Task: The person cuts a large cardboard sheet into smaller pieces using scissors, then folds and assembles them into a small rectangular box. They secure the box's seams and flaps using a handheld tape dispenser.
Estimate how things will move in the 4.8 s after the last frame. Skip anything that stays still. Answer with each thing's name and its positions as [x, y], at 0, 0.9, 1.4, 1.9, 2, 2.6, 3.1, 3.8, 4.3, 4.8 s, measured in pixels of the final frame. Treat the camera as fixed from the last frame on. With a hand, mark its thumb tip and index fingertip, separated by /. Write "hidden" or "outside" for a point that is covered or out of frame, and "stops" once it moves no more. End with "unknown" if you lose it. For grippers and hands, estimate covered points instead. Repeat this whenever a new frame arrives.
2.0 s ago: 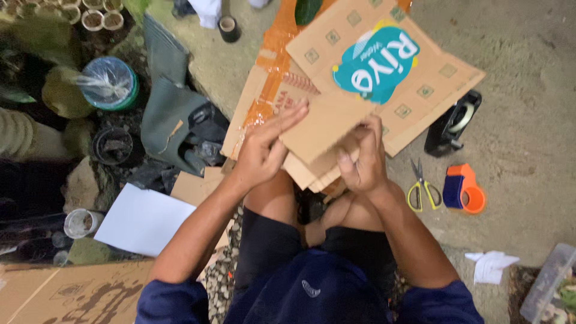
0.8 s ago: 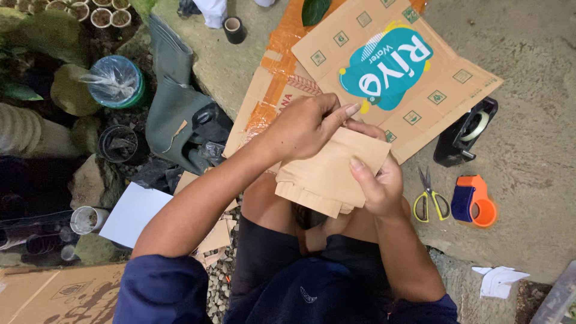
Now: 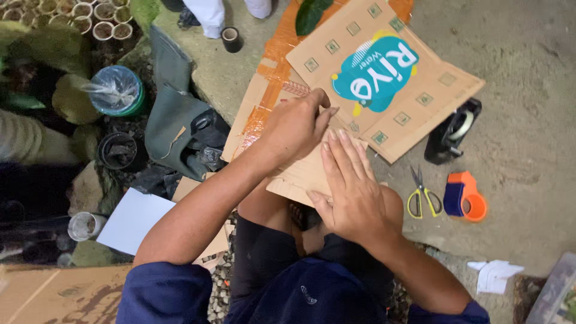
small brown cardboard box: [315, 171] [336, 132] [321, 139] [322, 139] [324, 137] [333, 133] [323, 147] [327, 142] [327, 146] [321, 146]
yellow-handled scissors: [420, 191] [420, 191] [420, 191] [420, 191] [420, 191] [420, 191] [420, 191] [417, 194] [372, 223] [362, 205]
left hand: [333, 111]/[325, 107] [334, 108]/[338, 74] [291, 102]/[303, 95] [294, 101]/[304, 104] [298, 98]/[304, 93] [334, 111]/[322, 83] [323, 124]/[321, 89] [329, 155]/[331, 112] [330, 158]/[325, 122] [329, 160]/[324, 124]
right hand: [313, 192]/[327, 147] [350, 172]/[357, 130] [322, 180]/[333, 136] [327, 181]/[336, 136] [328, 178]/[337, 134] [345, 160]/[356, 136] [399, 175]/[404, 163] [412, 209]/[425, 207] [366, 256]/[368, 234] [345, 231]/[370, 223]

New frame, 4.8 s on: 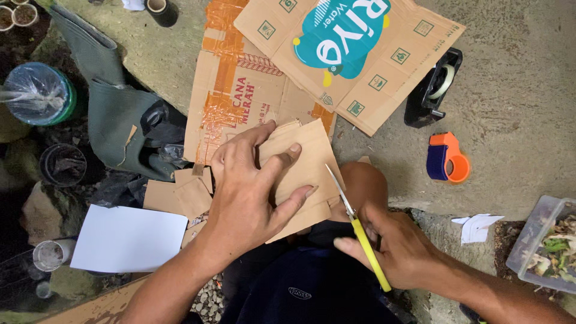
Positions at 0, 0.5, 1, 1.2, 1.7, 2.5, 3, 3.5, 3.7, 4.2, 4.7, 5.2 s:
small brown cardboard box: [297, 178] [297, 183] [295, 185] [293, 187] [272, 217] [269, 210] [270, 215] [271, 217] [273, 220] [277, 219] [307, 172] [318, 150]
yellow-handled scissors: [356, 221] [351, 216] [343, 208] [342, 208] [326, 258] [320, 262] [315, 261] [312, 258] [311, 256] [320, 222] [389, 170] [380, 234]
left hand: [309, 192]/[294, 150] [309, 198]/[294, 152] [309, 202]/[294, 157] [307, 206]/[293, 161] [298, 270]/[278, 239] [296, 277]/[275, 248] [298, 281]/[278, 252] [300, 280]/[280, 252] [301, 280]/[281, 251] [301, 268]/[278, 239] [303, 174]/[298, 134] [328, 152]/[321, 96]
right hand: [340, 248]/[365, 230] [340, 234]/[361, 224] [331, 225]/[356, 222] [333, 229]/[357, 224] [319, 304]/[343, 253] [312, 298]/[339, 260] [308, 296]/[335, 254] [307, 289]/[338, 250] [309, 292]/[337, 251] [325, 249]/[338, 227] [369, 161]/[367, 165] [328, 201]/[357, 169]

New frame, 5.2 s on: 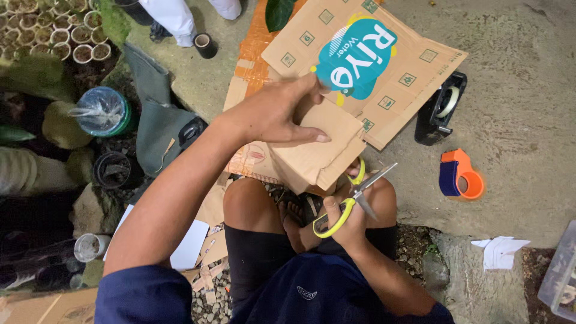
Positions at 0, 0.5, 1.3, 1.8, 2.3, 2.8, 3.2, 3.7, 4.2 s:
small brown cardboard box: [320, 146] [303, 149] [303, 165] [290, 185] [284, 193] [285, 196] [287, 196] [289, 196] [291, 199]
yellow-handled scissors: [355, 196] [362, 152] [356, 203] [345, 220] [340, 250] [331, 243] stops
left hand: [324, 141]/[321, 97] [306, 141]/[288, 119] [301, 154]/[270, 143] [286, 191]/[262, 172] [281, 230]/[251, 208] [283, 234]/[251, 211] [285, 236]/[255, 204] [284, 237]/[272, 197] [286, 242]/[274, 200]
right hand: [328, 197]/[356, 171] [338, 171]/[349, 137] [342, 224]/[370, 216] [327, 242]/[359, 224] [324, 274]/[351, 244] [317, 272]/[345, 234] [316, 267]/[342, 240] [314, 272]/[343, 237] [320, 275]/[348, 238]

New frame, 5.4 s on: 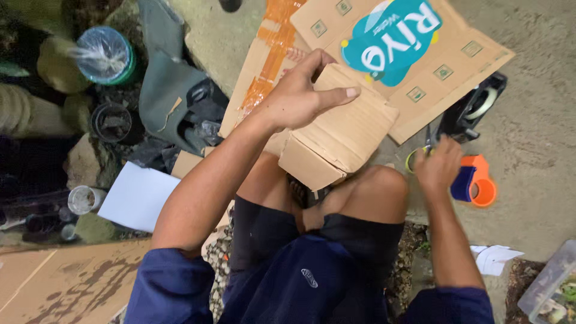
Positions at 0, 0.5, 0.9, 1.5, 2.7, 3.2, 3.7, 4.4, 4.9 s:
small brown cardboard box: [337, 131] [329, 151] [331, 145] [329, 162] [349, 127] [347, 130] [318, 156] [320, 152] [324, 146]
yellow-handled scissors: [425, 151] [426, 148] [426, 148] [426, 148] [426, 148] [426, 148] [426, 148] [426, 148] [424, 138]
left hand: [355, 94]/[341, 73] [339, 100]/[324, 84] [319, 111]/[331, 94] [320, 141]/[322, 117] [360, 164]/[359, 86] [357, 158]/[365, 92] [354, 173]/[333, 110] [322, 181]/[324, 136] [325, 176]/[321, 136]
right hand: [418, 151]/[440, 139] [326, 196]/[323, 183] [335, 172]/[346, 163] [339, 157]/[363, 133] [376, 129]/[372, 103] [366, 147]/[358, 125] [313, 198]/[330, 157] [327, 192]/[338, 145] [417, 152]/[433, 141]

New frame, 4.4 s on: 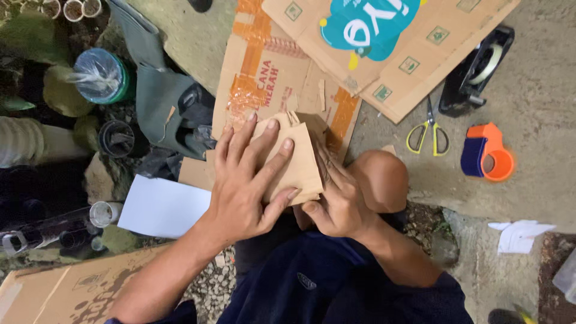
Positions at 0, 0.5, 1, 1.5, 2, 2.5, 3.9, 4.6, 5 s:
small brown cardboard box: [290, 160] [290, 155] [288, 159] [285, 161] [296, 166] [297, 172] [289, 173] stops
yellow-handled scissors: [429, 127] [426, 120] [423, 127] [429, 138] [389, 209] [338, 238] [335, 217] [341, 193] [439, 139]
left hand: [296, 192]/[290, 144] [296, 187]/[285, 145] [290, 188]/[290, 152] [286, 190]/[286, 154] [294, 194]/[292, 158] [297, 199]/[293, 165] [295, 204]/[291, 169] [296, 203]/[292, 168] [308, 219]/[293, 160]
right hand: [302, 203]/[311, 149] [421, 135]/[437, 122] [419, 139]/[431, 139] [420, 158]/[434, 165] [373, 230]/[382, 213] [316, 276]/[347, 238] [319, 235]/[351, 225] [329, 217]/[359, 210] [421, 149]/[436, 157]

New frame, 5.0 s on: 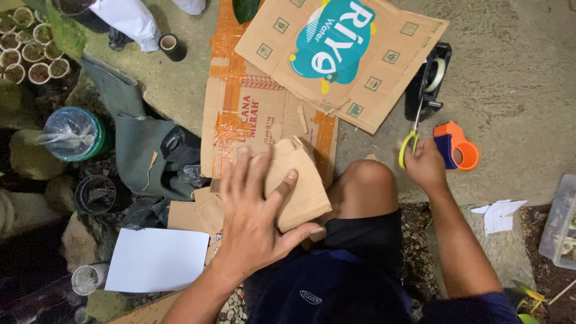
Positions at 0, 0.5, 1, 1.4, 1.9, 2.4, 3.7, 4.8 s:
small brown cardboard box: [292, 184] [293, 164] [290, 128] [291, 139] [280, 146] [279, 152] [286, 153] [290, 156]
yellow-handled scissors: [413, 135] [406, 159] [406, 159] [406, 159] [406, 159] [406, 159] [406, 159] hidden
orange and blue handheld tape dispenser: [455, 147] [453, 141] [462, 132] [476, 122] [367, 135] [407, 139] [356, 131] [333, 142]
left hand: [315, 224]/[292, 172] [304, 207]/[297, 153] [295, 177]/[304, 123] [295, 185]/[291, 144] [293, 191]/[278, 161] [298, 217]/[261, 162] [309, 205]/[291, 168] [269, 137]/[274, 103]
right hand: [399, 146]/[413, 151] [433, 150]/[463, 146] [450, 142]/[466, 144] [461, 151]/[476, 131] [395, 182]/[388, 138] [435, 195]/[423, 143] [367, 184]/[364, 120] [348, 187]/[345, 129]

